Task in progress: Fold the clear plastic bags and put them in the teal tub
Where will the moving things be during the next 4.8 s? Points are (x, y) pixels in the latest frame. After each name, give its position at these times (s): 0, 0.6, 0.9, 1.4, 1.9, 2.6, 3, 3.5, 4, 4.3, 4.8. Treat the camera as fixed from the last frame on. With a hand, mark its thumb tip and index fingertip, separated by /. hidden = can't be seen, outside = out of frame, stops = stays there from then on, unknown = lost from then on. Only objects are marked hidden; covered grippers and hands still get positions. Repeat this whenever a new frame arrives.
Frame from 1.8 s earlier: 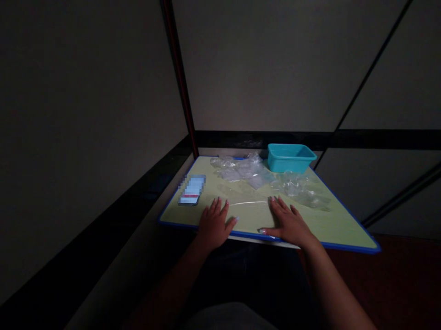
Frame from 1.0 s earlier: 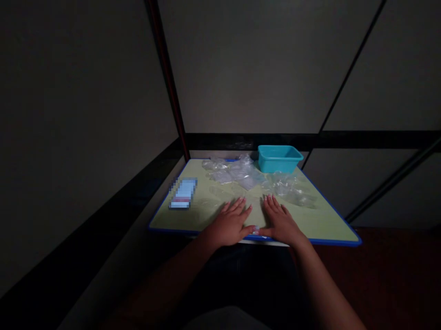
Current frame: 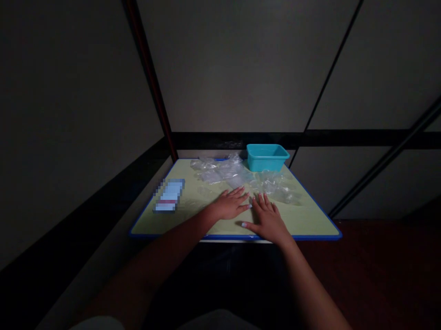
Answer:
left hand: (249, 207)/(250, 195) (252, 210)/(254, 197) (250, 212)/(252, 198) (224, 202)/(226, 191) (217, 196)/(216, 185) (200, 247)/(201, 216) (197, 240)/(205, 222) (195, 237)/(205, 224) (196, 238)/(207, 228) (198, 235)/(210, 227) (202, 223)/(210, 220)
right hand: (241, 224)/(252, 198) (242, 229)/(252, 198) (242, 230)/(252, 199) (241, 230)/(253, 198) (242, 228)/(252, 198) (239, 247)/(241, 210) (242, 239)/(234, 217) (243, 238)/(234, 219) (243, 239)/(234, 221) (246, 238)/(233, 225) (249, 233)/(238, 225)

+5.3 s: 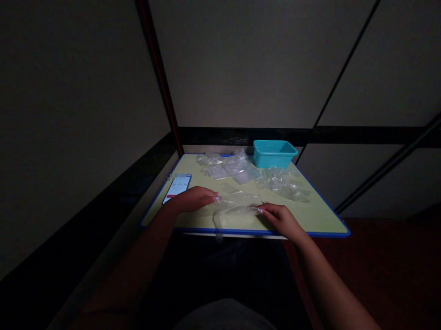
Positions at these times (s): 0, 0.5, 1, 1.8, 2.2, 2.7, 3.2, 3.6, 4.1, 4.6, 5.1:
left hand: (217, 199)/(220, 201) (221, 192)/(218, 174) (248, 215)/(253, 193) (214, 210)/(217, 209) (218, 214)/(215, 211) (222, 199)/(219, 203) (225, 188)/(224, 191) (226, 185)/(225, 188) (226, 186)/(225, 186) (221, 184)/(222, 184) (226, 183)/(226, 184)
right hand: (259, 210)/(254, 212) (260, 202)/(257, 206) (258, 203)/(254, 206) (260, 203)/(257, 207) (262, 204)/(259, 208) (262, 205)/(261, 209) (264, 197)/(268, 205) (260, 196)/(265, 203) stops

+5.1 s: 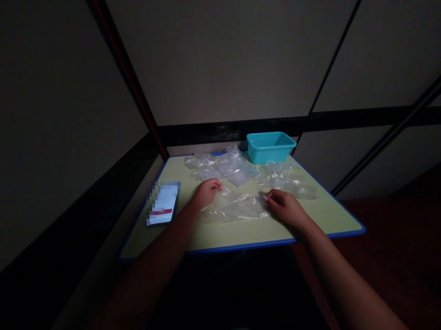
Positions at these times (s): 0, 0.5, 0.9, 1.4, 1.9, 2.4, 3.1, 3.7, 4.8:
clear plastic bag: (236, 205) (236, 203) (236, 201) (233, 202) (245, 205) stops
left hand: (221, 188)/(221, 189) (221, 187)/(221, 188) (221, 187)/(221, 188) (209, 171)/(212, 173) (242, 217)/(245, 194) (241, 217)/(242, 195) (243, 221)/(244, 198) (243, 223)/(243, 199) (242, 228)/(250, 212)

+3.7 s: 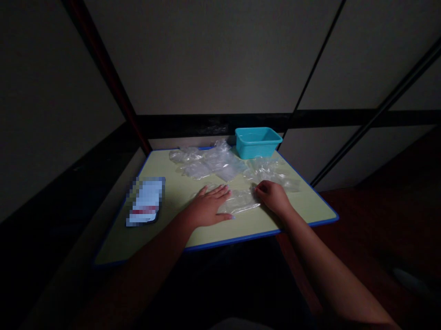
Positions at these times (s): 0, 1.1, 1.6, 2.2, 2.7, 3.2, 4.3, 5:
left hand: (232, 218)/(232, 194) (232, 223)/(239, 206) (232, 213)/(236, 196) (231, 213)/(237, 197) (232, 215)/(237, 196) (233, 217)/(237, 196) (235, 219)/(237, 195) (235, 220)/(232, 192)
right hand: (257, 190)/(257, 193) (256, 191)/(255, 191) (255, 192)/(254, 189) (255, 192)/(255, 190) (250, 198)/(248, 193) (232, 225)/(229, 204) (255, 217)/(257, 200) (238, 208)/(235, 193)

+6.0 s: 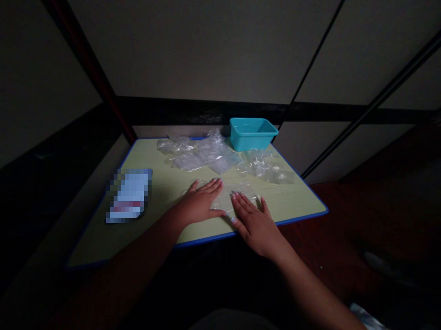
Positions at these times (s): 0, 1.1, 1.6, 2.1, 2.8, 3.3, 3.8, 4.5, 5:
clear plastic bag: (225, 197) (227, 196) (227, 196) (226, 193) (211, 197) (206, 198) (204, 199) (202, 199) (218, 197)
right hand: (231, 218)/(231, 196) (235, 199)/(234, 178) (234, 200)/(238, 178) (230, 208)/(240, 177) (243, 208)/(236, 184) (242, 207)/(237, 182) (241, 202)/(239, 180) (233, 206)/(238, 178) (231, 208)/(240, 178)

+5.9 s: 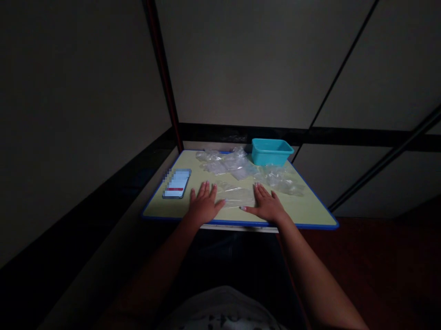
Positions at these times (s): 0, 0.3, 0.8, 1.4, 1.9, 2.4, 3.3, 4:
clear plastic bag: (233, 196) (224, 194) (226, 194) (238, 195) (236, 196) (223, 195) (227, 194) (237, 197)
left hand: (225, 200)/(216, 185) (256, 206)/(249, 190) (267, 199)/(257, 188) (245, 195)/(240, 186) (228, 189)/(224, 181) (264, 199)/(257, 187) (251, 193)/(245, 184) unknown
right hand: (244, 207)/(255, 185) (248, 206)/(255, 185) (254, 203)/(254, 187) (245, 206)/(255, 184) (244, 207)/(255, 184) (251, 206)/(253, 187) (245, 206)/(254, 185) (245, 206)/(255, 184)

